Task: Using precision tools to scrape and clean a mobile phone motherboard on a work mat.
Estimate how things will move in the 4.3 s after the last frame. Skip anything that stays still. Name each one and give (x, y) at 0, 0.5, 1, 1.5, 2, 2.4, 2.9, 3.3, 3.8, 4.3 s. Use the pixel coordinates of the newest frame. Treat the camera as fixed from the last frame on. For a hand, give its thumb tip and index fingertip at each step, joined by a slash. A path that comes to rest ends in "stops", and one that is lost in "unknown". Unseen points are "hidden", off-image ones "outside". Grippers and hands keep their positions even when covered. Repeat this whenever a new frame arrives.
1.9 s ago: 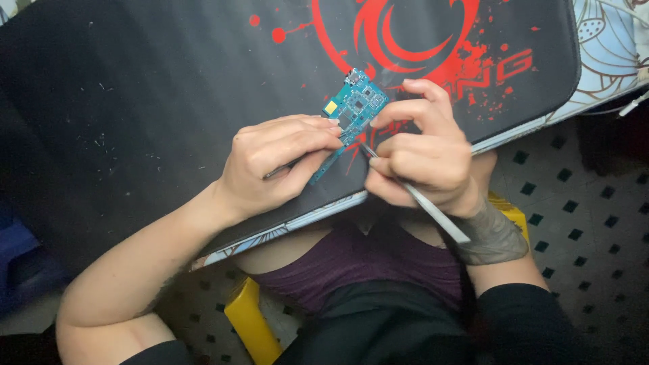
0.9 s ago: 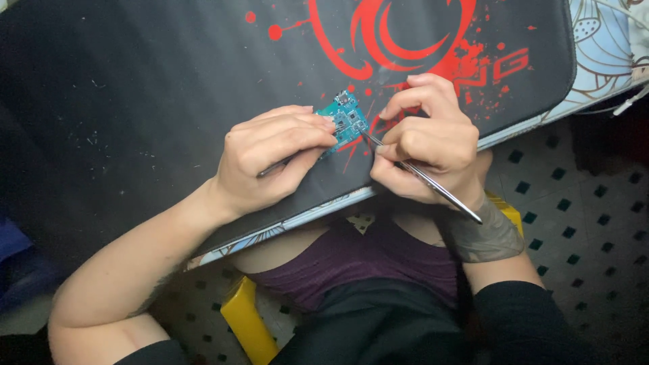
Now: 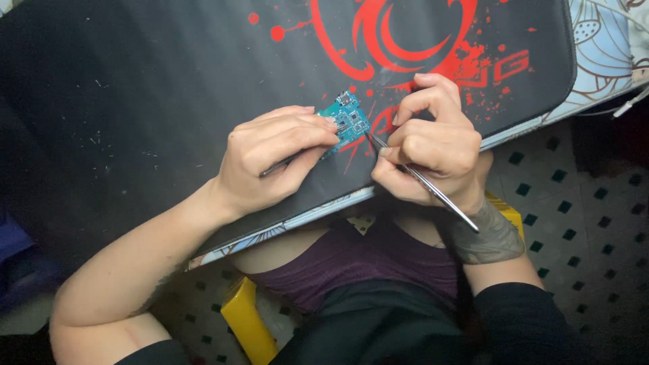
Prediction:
right hand: (388, 139)/(404, 168) (384, 140)/(403, 166) (373, 149)/(397, 174) (375, 149)/(396, 172) (368, 149)/(385, 171) (369, 148)/(381, 170) (370, 147)/(382, 170) stops

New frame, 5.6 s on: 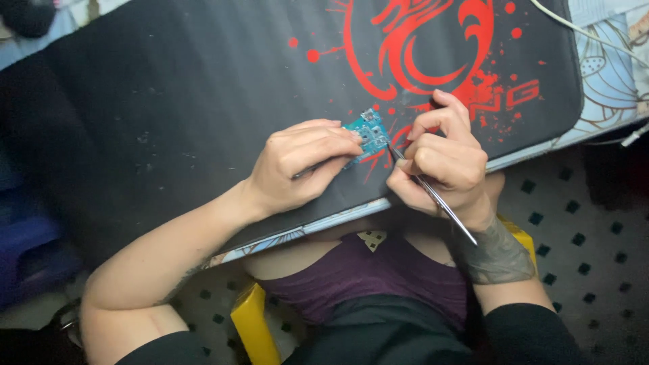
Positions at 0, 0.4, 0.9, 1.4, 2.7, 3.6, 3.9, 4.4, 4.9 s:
blue phone circuit board: (353, 146) (353, 146) (356, 161) (355, 165) (349, 166) (344, 163) stops
silver tweezers: (432, 194) (431, 194) (431, 192) (433, 193) (431, 194) (398, 164) (403, 172) (412, 179) (429, 175)
dark slim scraping blade: (316, 167) (316, 167) (323, 180) (322, 185) (321, 185) (322, 198) (320, 204) (317, 197) (312, 192)
left hand: (350, 153)/(363, 151) (349, 154)/(362, 152) (353, 162)/(366, 162) (352, 165)/(368, 162) (351, 166)/(370, 161) (347, 192)/(361, 187) (363, 199)/(356, 192) (358, 183)/(357, 179) (350, 173)/(358, 164)
right hand: (400, 154)/(410, 175) (399, 155)/(409, 176) (399, 154)/(411, 177) (400, 152)/(410, 176) (395, 159)/(408, 178) (380, 156)/(372, 145) (372, 163)/(377, 155) (376, 164)/(383, 166) (394, 148)/(386, 145)

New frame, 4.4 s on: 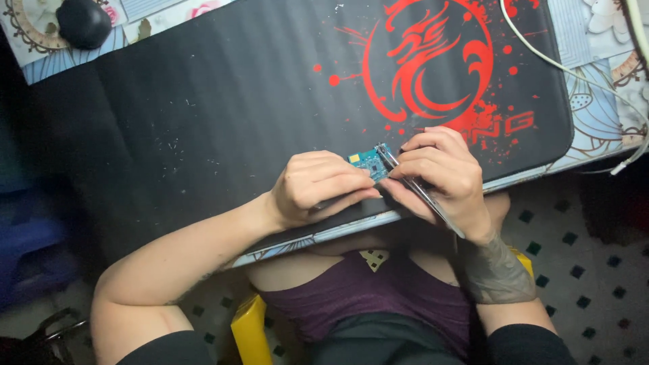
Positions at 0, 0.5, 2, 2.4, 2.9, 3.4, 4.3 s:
silver tweezers: (420, 191) (435, 187) (444, 209) stops
left hand: (372, 190)/(372, 186) (365, 180)/(373, 172) (367, 187)/(381, 183) stops
right hand: (387, 176)/(394, 178) (404, 162)/(397, 159) (403, 175)/(428, 197) stops

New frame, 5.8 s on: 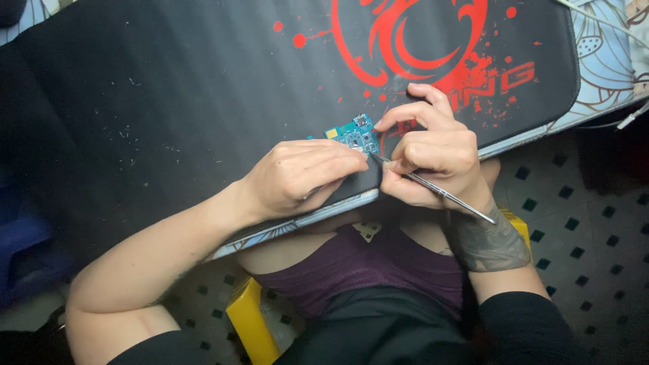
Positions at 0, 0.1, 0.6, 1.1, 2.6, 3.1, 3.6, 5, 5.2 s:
silver tweezers: (432, 188) (433, 187) (436, 187) (439, 186) (434, 187) (438, 185) (436, 172) (447, 180) (442, 183)
dark slim scraping blade: (314, 192) (315, 192) (315, 192) (315, 192) (314, 188) (315, 188) (314, 189) (311, 171) (313, 171)
left hand: (346, 169)/(361, 165) (346, 169)/(361, 166) (346, 169)/(361, 165) (346, 167)/(361, 166) (344, 169)/(360, 164) (342, 168)/(360, 165) (343, 171)/(358, 166) (346, 162)/(347, 164) (346, 160)/(347, 164)
right hand: (385, 155)/(413, 177) (386, 154)/(414, 176) (388, 154)/(417, 177) (396, 153)/(421, 175) (387, 153)/(417, 176) (390, 152)/(421, 176) (380, 148)/(398, 156) (393, 164)/(405, 171) (391, 168)/(400, 179)

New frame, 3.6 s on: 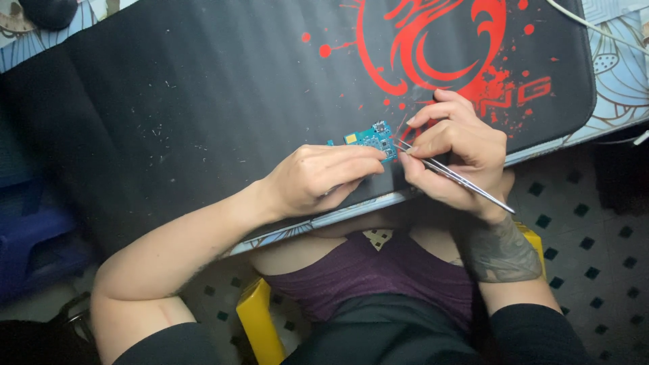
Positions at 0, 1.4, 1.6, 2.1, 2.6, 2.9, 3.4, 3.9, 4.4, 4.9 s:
silver tweezers: (453, 176) (463, 185) (458, 188) (449, 188) (448, 190) (446, 194) (438, 203) (437, 204) (418, 218) (423, 217)
dark slim scraping blade: (335, 189) (333, 171) (334, 171) stops
left hand: (362, 173)/(378, 169) (367, 164)/(368, 166) (366, 163)/(367, 166) (372, 162)/(370, 166) (372, 162)/(370, 165) (373, 161)/(371, 164) (376, 163)/(371, 164) stops
right hand: (399, 152)/(417, 160) (411, 168)/(422, 175) (409, 172)/(418, 182) (407, 182)/(417, 184) (405, 178)/(427, 189) (404, 180)/(433, 191) (399, 185)/(434, 196) (399, 180)/(435, 194) (390, 192)/(420, 207) (390, 195)/(408, 204)

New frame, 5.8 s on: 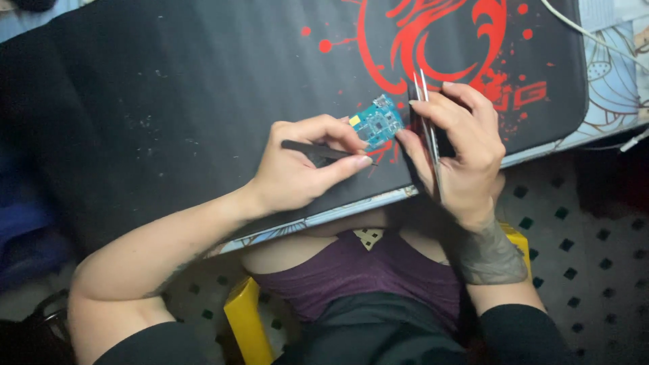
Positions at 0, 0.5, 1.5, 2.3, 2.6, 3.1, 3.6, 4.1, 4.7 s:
blue phone circuit board: (360, 135) (370, 147) stops
silver tweezers: (430, 136) (442, 203) (411, 212) (413, 212) (417, 211) (416, 210) (414, 208) (411, 204) (435, 206)
left hand: (369, 159)/(362, 149) (364, 157)/(358, 153) (356, 152)/(354, 158) (357, 152)/(353, 158) (357, 152)/(355, 158) (358, 153)/(354, 160) (357, 153)/(356, 160) (357, 154)/(356, 161) (367, 154)/(360, 163)
right hand: (402, 125)/(418, 106) (405, 171)/(419, 184) (377, 176)/(400, 197) (379, 174)/(403, 196) (384, 168)/(403, 192) (384, 167)/(403, 191) (382, 167)/(401, 191) (382, 165)/(404, 189) (397, 168)/(420, 193)

